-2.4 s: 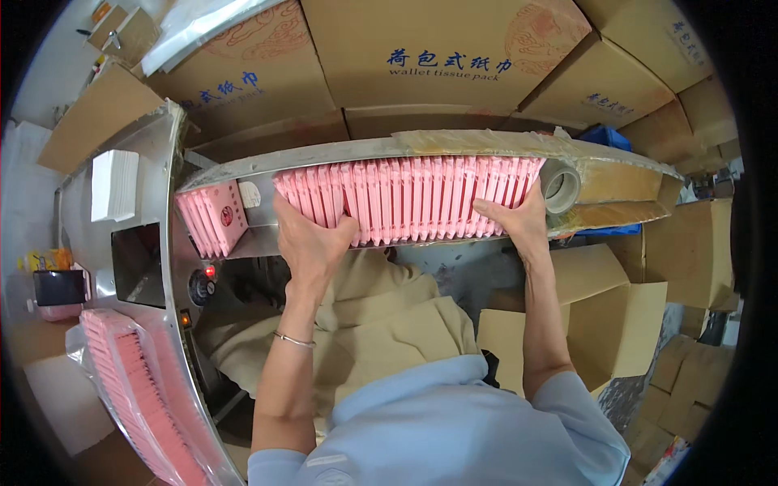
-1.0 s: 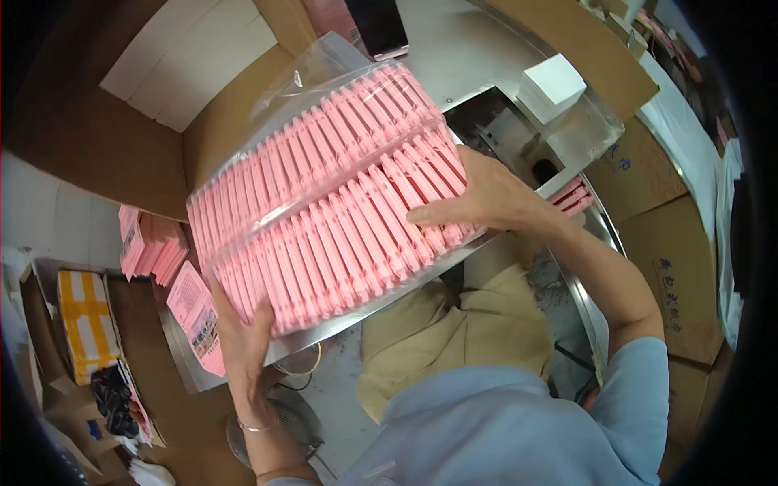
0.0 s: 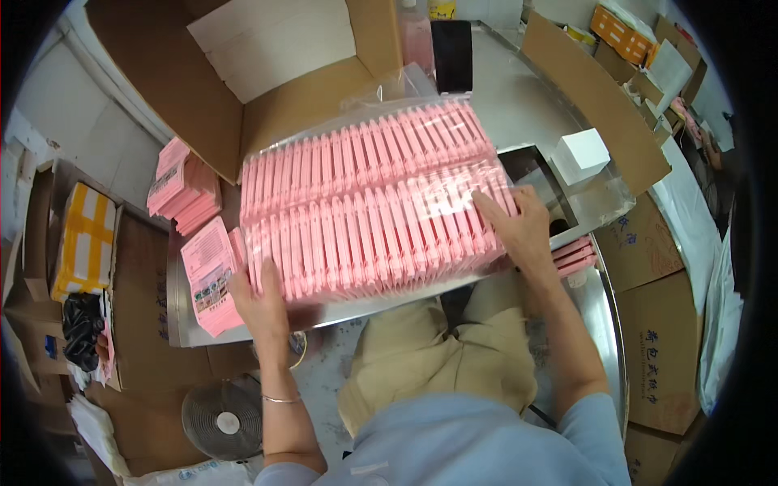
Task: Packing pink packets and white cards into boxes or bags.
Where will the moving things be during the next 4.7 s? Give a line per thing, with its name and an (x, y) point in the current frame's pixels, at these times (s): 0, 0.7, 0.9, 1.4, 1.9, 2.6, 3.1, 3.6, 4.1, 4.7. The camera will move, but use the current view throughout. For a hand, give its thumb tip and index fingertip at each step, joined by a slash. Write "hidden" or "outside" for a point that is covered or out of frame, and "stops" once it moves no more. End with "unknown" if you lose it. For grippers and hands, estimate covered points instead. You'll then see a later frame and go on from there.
row of pink tissue packets: (379, 237) (384, 223) (383, 210) (384, 89) (378, 103) hidden hidden hidden hidden hidden
clear plastic bag of pink packets: (371, 194) (378, 189) (378, 182) (380, 127) (381, 142) (478, 140) outside outside (410, 462) (450, 467)
left hand: (264, 262)/(249, 257) (280, 302)/(275, 316) (331, 285)/(328, 292) (144, 149)/(151, 139) (205, 61)/(211, 80) (604, 232)/(606, 207) (503, 475)/(535, 473) (499, 437)/(504, 435) (505, 443)/(507, 440) (503, 430)/(506, 429)
right hand: (479, 204)/(492, 199) (500, 243)/(511, 246) (459, 232)/(461, 233) (592, 39)/(614, 53) (352, 80)/(403, 88) (347, 95)/(351, 74) outside outside (408, 457)/(407, 457) (436, 452)/(436, 454)

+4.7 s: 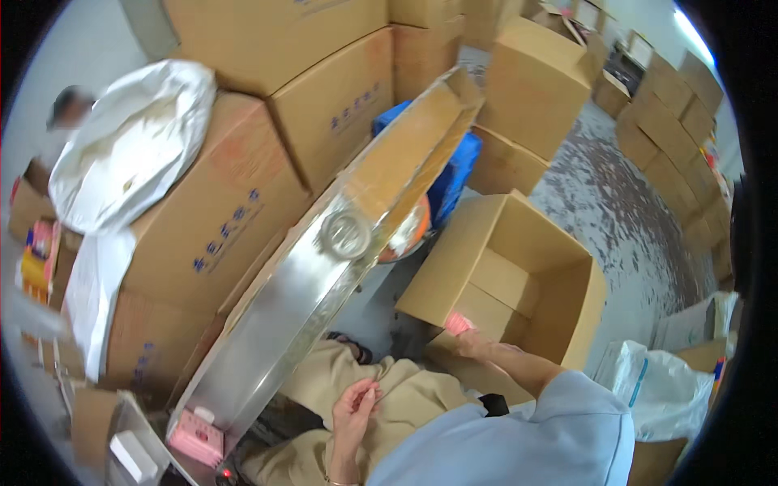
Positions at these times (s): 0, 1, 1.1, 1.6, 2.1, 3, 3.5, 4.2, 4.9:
roll of clear tape: (345, 233) (207, 359) (210, 413) hidden hidden outside stops
left hand: (370, 392)/(370, 381) outside outside unknown
right hand: (453, 354)/(456, 349) (212, 342)/(208, 340) (208, 411)/(201, 390) outside outside outside outside outside outside

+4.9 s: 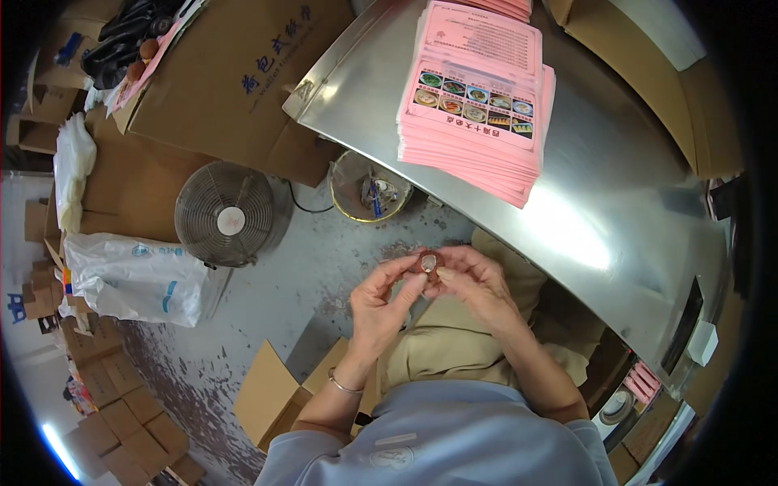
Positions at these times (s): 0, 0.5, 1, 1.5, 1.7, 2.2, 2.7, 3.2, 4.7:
lychee: (428, 262) (429, 264) (436, 271) (433, 286) (429, 282) (435, 290) (435, 293) (470, 391) hidden
left hand: (422, 282)/(414, 255) (413, 274)/(413, 255) (413, 276)/(418, 266) (420, 282)/(430, 267) (420, 276)/(427, 262) (418, 291)/(431, 274) (418, 277)/(427, 272) (465, 380)/(474, 340) outside
right hand: (438, 271)/(428, 252) (432, 279)/(434, 253) (451, 263)/(439, 266) (439, 273)/(437, 288) (441, 272)/(437, 285) (444, 276)/(443, 290) (449, 290)/(436, 288) (490, 391)/(458, 348) (534, 279)/(522, 286)

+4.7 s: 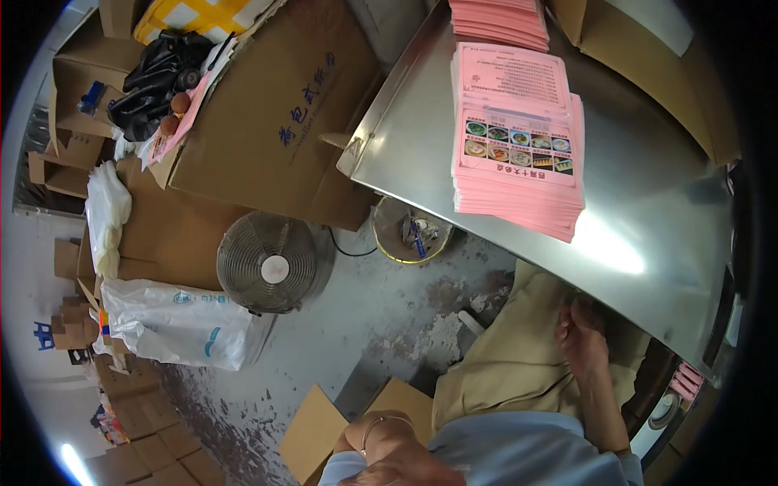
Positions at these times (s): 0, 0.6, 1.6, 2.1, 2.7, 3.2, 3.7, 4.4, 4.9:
pink printed tissue sleeve: hidden hidden hidden hidden hidden (544, 96) (474, 92) (702, 286) (693, 285)
left hand: outside (402, 276)/(381, 262) (503, 340)/(509, 328) (448, 327)/(452, 312) (520, 336)/(517, 321) (539, 153)/(549, 144) (473, 99)/(472, 92) (666, 324)/(697, 281) (680, 307)/(697, 285)
right hand: (578, 299)/(567, 308) (568, 300)/(561, 302) (610, 395)/(603, 381) unknown

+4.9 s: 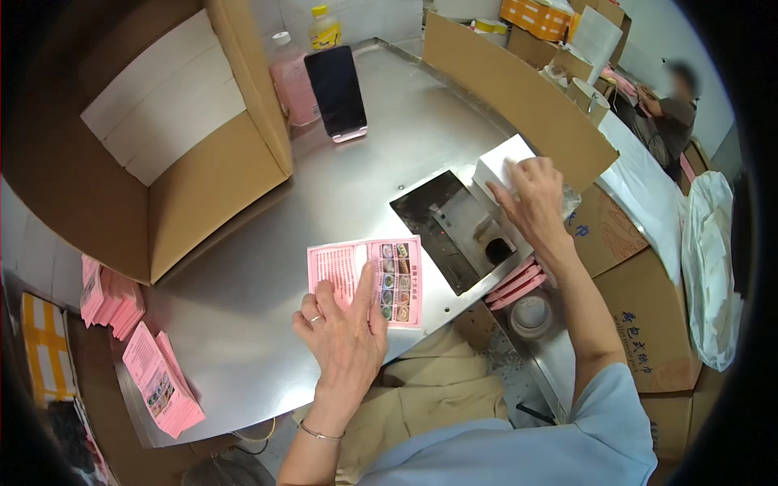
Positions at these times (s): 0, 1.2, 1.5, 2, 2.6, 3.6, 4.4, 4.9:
pink printed tissue sleeve: (365, 283) (435, 231) (439, 231) (453, 261) hidden hidden hidden hidden
pink printed tissue sleeve: (156, 377) (156, 377) (156, 377) (156, 377) (152, 369) (362, 268) (400, 304) (405, 304)
left hand: (376, 310)/(367, 279) (448, 438)/(463, 409) (389, 481)/(420, 483) (304, 429)/(304, 411) (164, 366)/(152, 357) (384, 314)/(343, 267) (390, 327)/(384, 300) (403, 331)/(384, 305)
right hand: (499, 184)/(509, 165) (435, 236)/(432, 233) (459, 259)/(452, 246) (476, 247)/(467, 233) (498, 176)/(505, 176) (369, 307)/(357, 291) (504, 180)/(504, 162) (500, 173)/(503, 173)

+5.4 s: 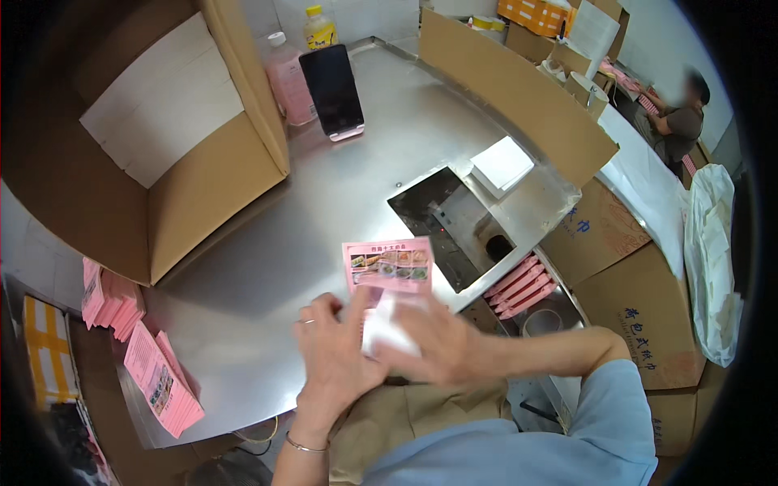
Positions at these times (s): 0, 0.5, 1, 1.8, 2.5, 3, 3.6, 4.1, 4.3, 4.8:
pink printed tissue sleeve: (389, 286) (451, 241) (451, 241) hidden hidden hidden hidden hidden hidden hidden
pink printed tissue sleeve: (156, 379) (150, 371) (157, 368) (373, 295) (370, 288) (391, 278) (384, 235) (474, 230) (474, 230) hidden
pink printed tissue sleeve: hidden hidden hidden (161, 370) (161, 370) (161, 370) (161, 370) (152, 359) (155, 358) (153, 351)
folded white tissues: hidden hidden hidden hidden hidden hidden (508, 172) (501, 173) (478, 200) (496, 191)
left hand: (385, 339)/(370, 289) (139, 373)/(119, 360) (145, 376)/(127, 360) (367, 317)/(364, 317) (394, 318)/(365, 276) (398, 306)/(375, 282) (403, 323)/(390, 262) (159, 374)/(152, 365) (172, 366)/(170, 362) (183, 360)/(176, 361)
right hand: (406, 321)/(386, 302) (465, 211)/(465, 210) (492, 157)/(497, 136) (504, 178)/(501, 170) (457, 237)/(452, 219) (507, 182)/(504, 166) (391, 263)/(381, 246) (497, 199)/(499, 176) (488, 213)/(481, 192) (518, 203)/(499, 180)

